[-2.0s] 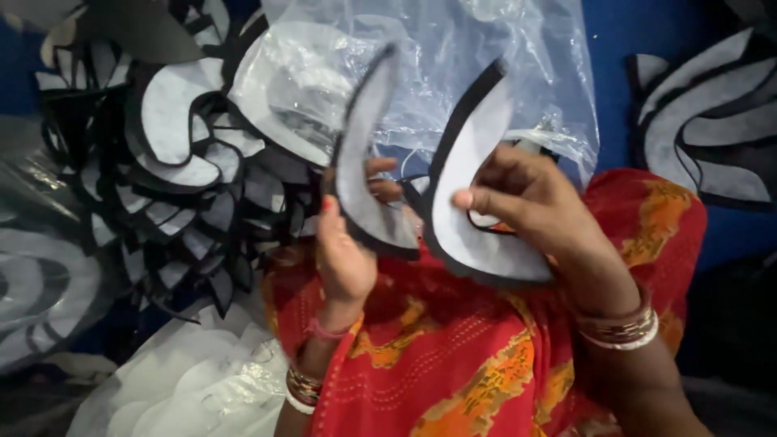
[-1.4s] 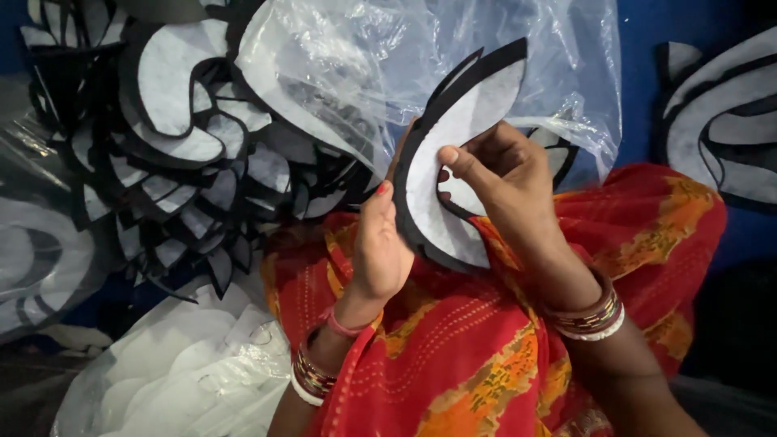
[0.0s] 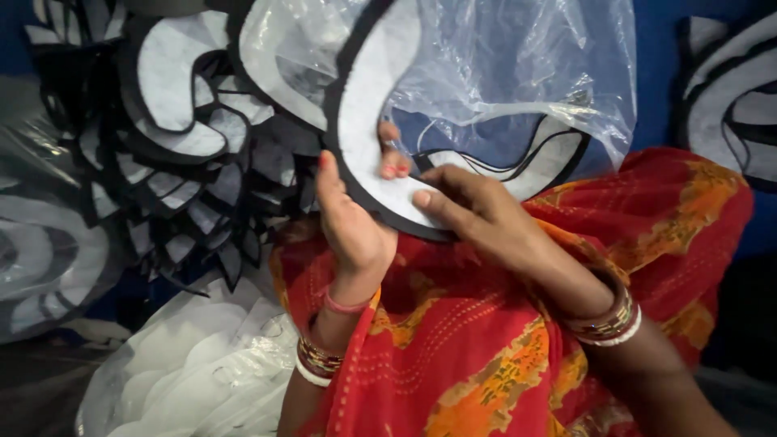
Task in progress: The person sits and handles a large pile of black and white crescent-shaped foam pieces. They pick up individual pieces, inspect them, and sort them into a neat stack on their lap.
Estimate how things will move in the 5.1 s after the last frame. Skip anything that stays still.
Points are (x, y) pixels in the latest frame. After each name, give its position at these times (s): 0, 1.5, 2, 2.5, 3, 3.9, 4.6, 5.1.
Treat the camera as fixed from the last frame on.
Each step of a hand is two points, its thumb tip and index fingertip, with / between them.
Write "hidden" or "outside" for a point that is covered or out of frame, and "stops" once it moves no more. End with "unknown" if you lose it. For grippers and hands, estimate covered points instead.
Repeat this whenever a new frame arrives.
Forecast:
black-edged white crescent foam piece: hidden (305, 124) (304, 123) hidden hidden (395, 187) (351, 167) (355, 170)
black-edged white crescent foam piece: (358, 140) (301, 131) (306, 132) (315, 135) (365, 171) hidden (131, 7) (131, 7)
black-edged white crescent foam piece: (510, 185) (510, 185) (510, 185) (510, 185) (510, 185) (510, 185) (510, 185) (537, 154)
left hand: (323, 153)/(373, 123) (289, 134)/(328, 109) (290, 133)/(338, 108) (301, 143)/(354, 139) (360, 175)/(424, 186) (351, 175)/(373, 161) (321, 175)/(368, 145) (321, 171)/(372, 138)
right hand: (423, 194)/(421, 187) (425, 217)/(425, 163) (427, 214)/(427, 166) (443, 183)/(433, 155) (478, 118)/(461, 101) unknown

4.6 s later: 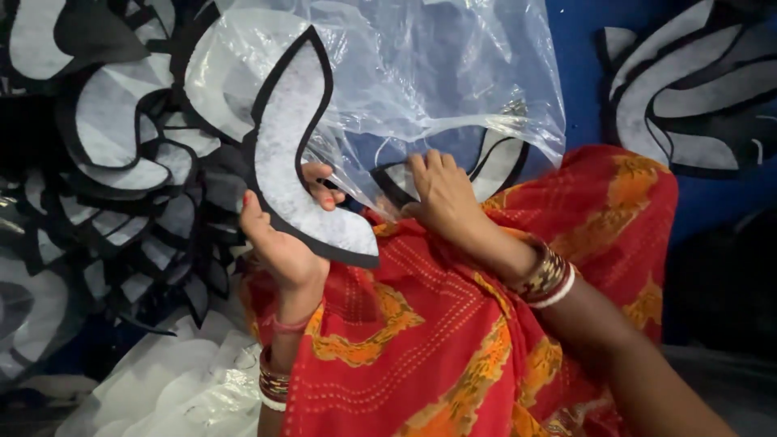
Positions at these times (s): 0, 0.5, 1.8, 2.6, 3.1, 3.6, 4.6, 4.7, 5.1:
black-edged white crescent foam piece: (279, 182) (283, 185) (366, 176) (413, 167) (451, 160) (478, 157) hidden hidden hidden
black-edged white crescent foam piece: (476, 189) (443, 150) (359, 185) (406, 185) (488, 148) (509, 149) (277, 163) (231, 164) (195, 165)
left hand: (246, 193)/(295, 158) (245, 189)/(298, 151) (327, 195)/(369, 182) (336, 197)/(409, 187) (436, 229)/(453, 174) (469, 228)/(483, 170) (236, 187)/(306, 158) (189, 193)/(253, 150) (177, 190)/(221, 181)
right hand: (407, 209)/(414, 162) (441, 126)/(440, 112) (431, 128)/(449, 129) (443, 110)/(432, 86) (468, 109)/(443, 83) (497, 85)/(477, 102) (394, 145)/(389, 157) (359, 206)/(353, 199) (341, 274)/(338, 224)

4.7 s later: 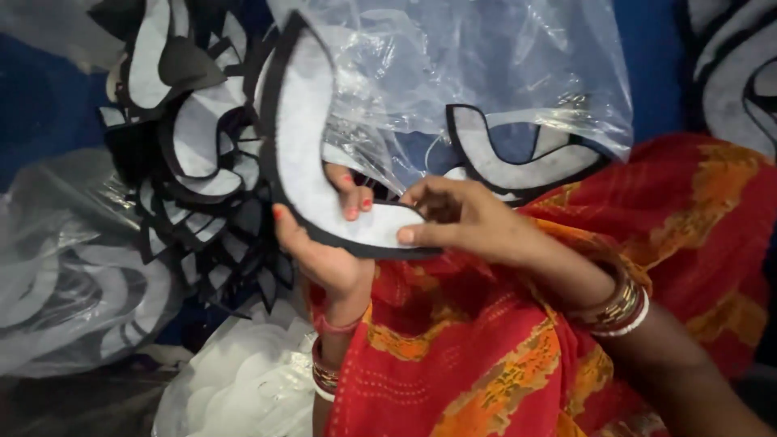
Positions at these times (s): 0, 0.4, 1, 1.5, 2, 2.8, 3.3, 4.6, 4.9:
black-edged white crescent foam piece: hidden hidden (285, 195) (349, 204) (340, 189) (416, 179) (416, 182) hidden hidden
black-edged white crescent foam piece: (303, 182) (280, 185) (305, 199) (79, 56) (166, 77) stops
black-edged white crescent foam piece: (495, 168) (495, 168) (495, 168) (495, 168) (495, 168) (411, 192) (410, 196) (422, 197) (420, 196)
left hand: (273, 207)/(322, 169) (265, 205)/(297, 196) (270, 224)/(322, 176) (311, 210)/(370, 183) (310, 206)/(357, 166) (382, 207)/(412, 183) (382, 213)/(405, 185) (378, 207)/(414, 211) (370, 207)/(412, 210)
right hand: (412, 215)/(408, 209) (395, 276)/(393, 231) (394, 260)/(384, 221) (168, 67)/(160, 26) (486, 170)/(503, 151) (432, 175)/(437, 185) (425, 180)/(427, 186) (468, 139)/(472, 135) (471, 132)/(472, 126)

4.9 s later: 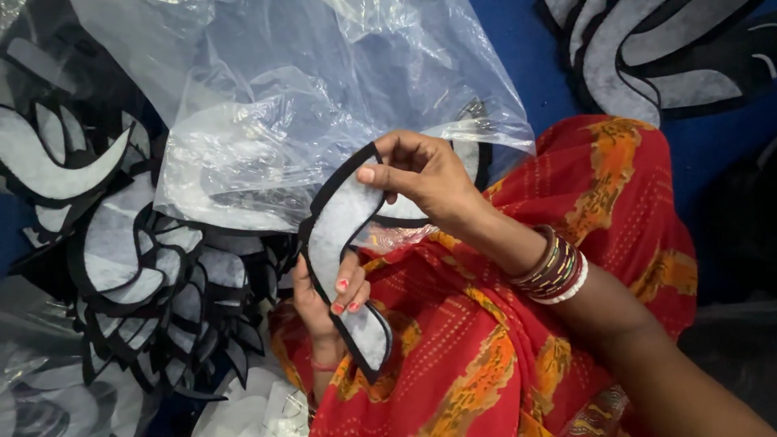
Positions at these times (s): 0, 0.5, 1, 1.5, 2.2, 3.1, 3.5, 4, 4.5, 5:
black-edged white crescent foam piece: hidden hidden hidden hidden hidden (261, 256) (274, 259) (265, 251) (312, 234) (316, 236)
black-edged white crescent foam piece: (325, 245) (341, 252) (343, 250) (285, 242) (221, 249) (270, 206) (49, 190) stops
black-edged white crescent foam piece: hidden (408, 209) (408, 209) (408, 209) (408, 209) (408, 209) (408, 209) (408, 209) (321, 253) (314, 243)
left hand: (297, 257)/(338, 252) (302, 249)/(361, 229) (307, 244)/(353, 214) (245, 259)/(293, 233) (201, 261)/(224, 265) (219, 263)/(258, 212) (235, 267)/(269, 229) (235, 268)/(267, 217) (283, 254)/(321, 224) (286, 249)/(340, 219)
right hand: (365, 173)/(367, 166) (382, 149)/(387, 146) (380, 151)/(380, 150) (352, 200)/(351, 192) (319, 331)/(317, 297) (314, 297)/(301, 252) (19, 277)/(1, 213) (400, 229)/(385, 193) (358, 180)/(363, 166) (359, 176)/(372, 163)

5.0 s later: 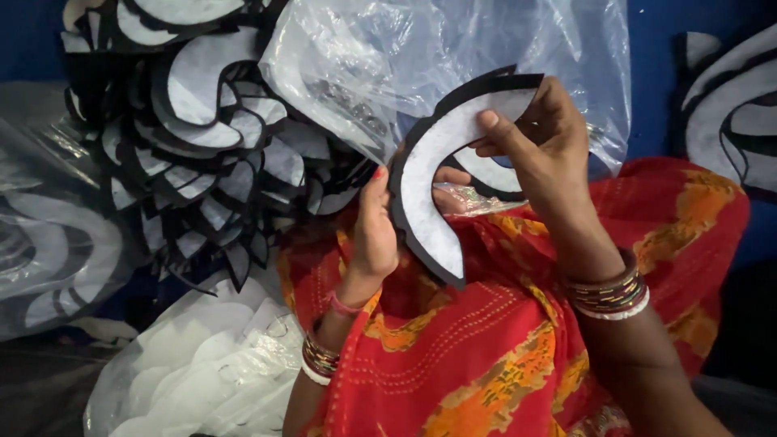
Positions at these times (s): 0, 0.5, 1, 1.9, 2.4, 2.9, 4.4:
black-edged white crescent foam piece: (410, 164) hidden hidden hidden (329, 165) (336, 154) (371, 180)
black-edged white crescent foam piece: (420, 170) (414, 185) (419, 163) (399, 178) (336, 170) (361, 155) (147, 31)
left hand: (378, 167)/(439, 156) (375, 172)/(434, 196) (370, 167)/(414, 171) (365, 175)/(421, 165) (304, 173)/(336, 130) (308, 169)/(352, 121) (338, 175)/(382, 142)
right hand: (489, 115)/(506, 106) (494, 114)/(513, 89) (503, 107)/(494, 94) (486, 121)/(485, 95) (427, 259)/(427, 248) (406, 246)/(410, 199) (480, 187)/(487, 174)

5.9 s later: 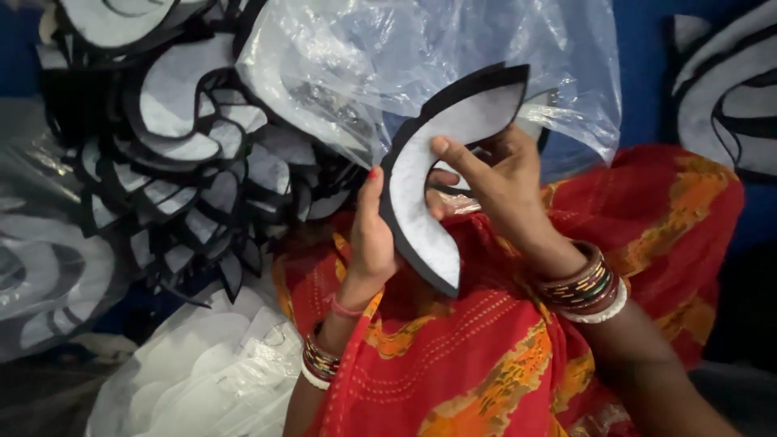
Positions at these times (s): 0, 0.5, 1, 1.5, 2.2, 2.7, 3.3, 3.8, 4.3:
black-edged white crescent foam piece: (403, 164) (426, 158) (450, 151) (475, 144) hidden hidden (500, 137) (522, 138) (523, 142)
black-edged white crescent foam piece: (410, 176) (399, 173) (408, 183) (479, 146) (434, 185) (428, 191) (510, 140) (534, 139) (535, 143)
left hand: (371, 170)/(423, 160) (366, 174)/(416, 158) (371, 179)/(423, 170) (453, 205)/(469, 156) (407, 170)/(466, 161) (395, 177)/(428, 132) (495, 216)/(517, 164) (522, 224)/(542, 169) (531, 219)/(536, 151)
right hand: (444, 142)/(449, 128) (480, 105)/(481, 90) (471, 91)/(468, 61) (482, 92)/(464, 71) (495, 87)/(483, 70) (496, 80)/(479, 74) (507, 88)/(492, 75) (535, 82)/(520, 75) (551, 71)/(532, 75)

